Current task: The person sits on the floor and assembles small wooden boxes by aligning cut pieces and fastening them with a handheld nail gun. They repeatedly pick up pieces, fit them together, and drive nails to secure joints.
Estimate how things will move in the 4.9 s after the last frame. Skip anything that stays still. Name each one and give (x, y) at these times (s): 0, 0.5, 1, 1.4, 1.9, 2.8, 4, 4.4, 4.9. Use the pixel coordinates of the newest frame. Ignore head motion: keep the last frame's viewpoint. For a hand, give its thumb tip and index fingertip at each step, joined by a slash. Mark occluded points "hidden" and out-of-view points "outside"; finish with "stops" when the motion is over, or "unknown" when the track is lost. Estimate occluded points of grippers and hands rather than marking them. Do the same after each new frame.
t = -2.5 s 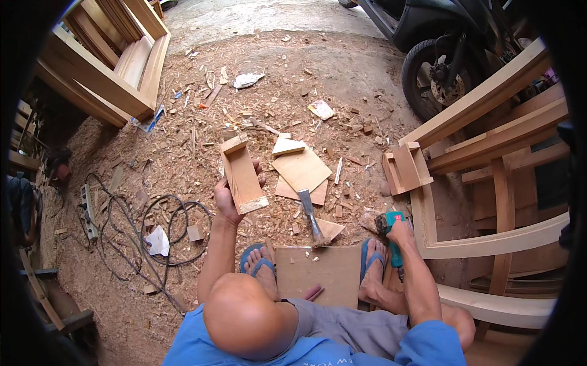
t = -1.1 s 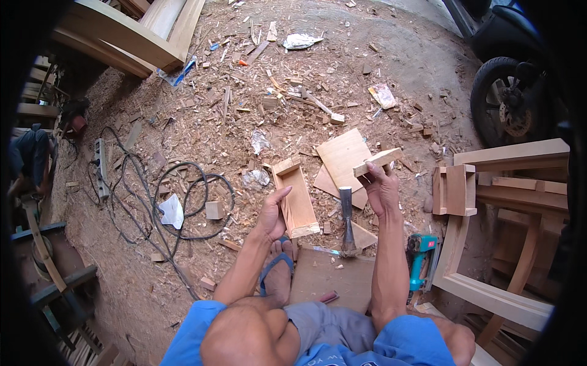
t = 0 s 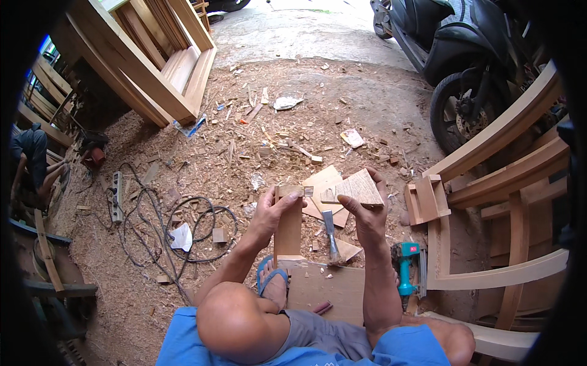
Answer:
partly assembled wooden box: (289, 225) (294, 210) (289, 212) (289, 233) (286, 217) (283, 221) (256, 210) (267, 222) (262, 221)
wedge-shaped wood piece: (356, 189) (347, 196) (339, 200) (349, 200) (348, 206) (334, 209) (343, 203) (334, 205) (330, 205)
left hand: (296, 194)/(294, 193) (309, 217)/(290, 181) (313, 226)/(292, 185) (288, 212)/(296, 186) (305, 234)/(292, 185) (301, 231)/(285, 192) (269, 220)/(223, 175) (287, 233)/(242, 185) (278, 231)/(234, 186)
right hand: (343, 197)/(365, 169) (342, 203)/(360, 169) (334, 213)/(356, 166) (358, 220)/(364, 189) (369, 227)/(366, 165) (349, 220)/(344, 171) (349, 198)/(347, 191) (338, 200)/(337, 192) (337, 201)/(337, 191)

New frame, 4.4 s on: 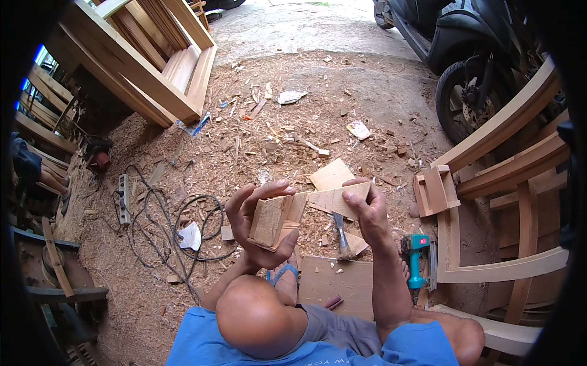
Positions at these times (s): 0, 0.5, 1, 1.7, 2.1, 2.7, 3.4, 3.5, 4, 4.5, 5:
partly assembled wooden box: (274, 220) (269, 219) (271, 229) (272, 226) (274, 203) (282, 209) (272, 218) (275, 219) (281, 225) (282, 237) (284, 253)
wedge-shaped wood piece: (342, 199) (340, 200) (338, 202) (335, 202) (334, 201) (339, 219) (315, 211) (314, 208) (307, 206) (307, 204) (313, 217)
left hand: (295, 230)/(247, 183) (286, 228)/(239, 184) (291, 238)/(245, 192) (289, 237)/(242, 190) (286, 213)/(246, 168) (291, 239)/(291, 231) (282, 240)/(265, 221) (277, 229)/(259, 213) (279, 209)/(278, 197) (284, 215)/(293, 201) (290, 226)/(295, 214)
right hand: (347, 194)/(345, 186) (345, 195)/(345, 185) (339, 197)/(343, 188) (337, 194)/(338, 188) (337, 193)/(341, 185) (342, 224)/(347, 217) (322, 215)/(325, 206) (320, 213)/(324, 203) (311, 212)/(310, 201) (317, 208)/(311, 198) (318, 224)/(315, 210)

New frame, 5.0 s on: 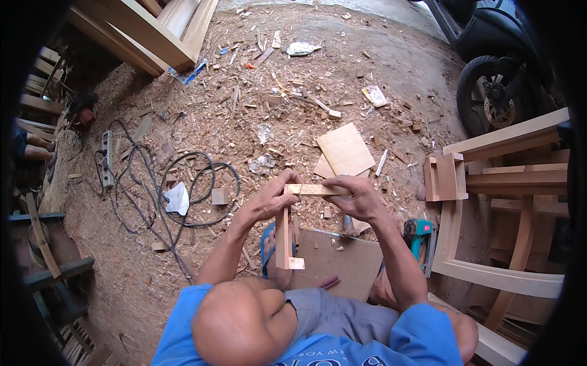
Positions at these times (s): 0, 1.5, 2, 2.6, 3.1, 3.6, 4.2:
partly assembled wooden box: (285, 229) (289, 262) stops
wedge-shaped wood piece: (323, 190) (318, 244) (317, 235) (316, 236) (315, 234) stops
left hand: (295, 198)/(300, 184) (304, 236)/(301, 226) (305, 233)/(302, 225) (304, 229)/(301, 225) (301, 228)/(298, 225) stops
right hand: (328, 199)/(326, 183) (323, 247)/(317, 234) (318, 240)/(316, 232) (317, 242)/(317, 232) (318, 241)/(317, 232) (316, 240)/(318, 233) (313, 237)/(317, 232)

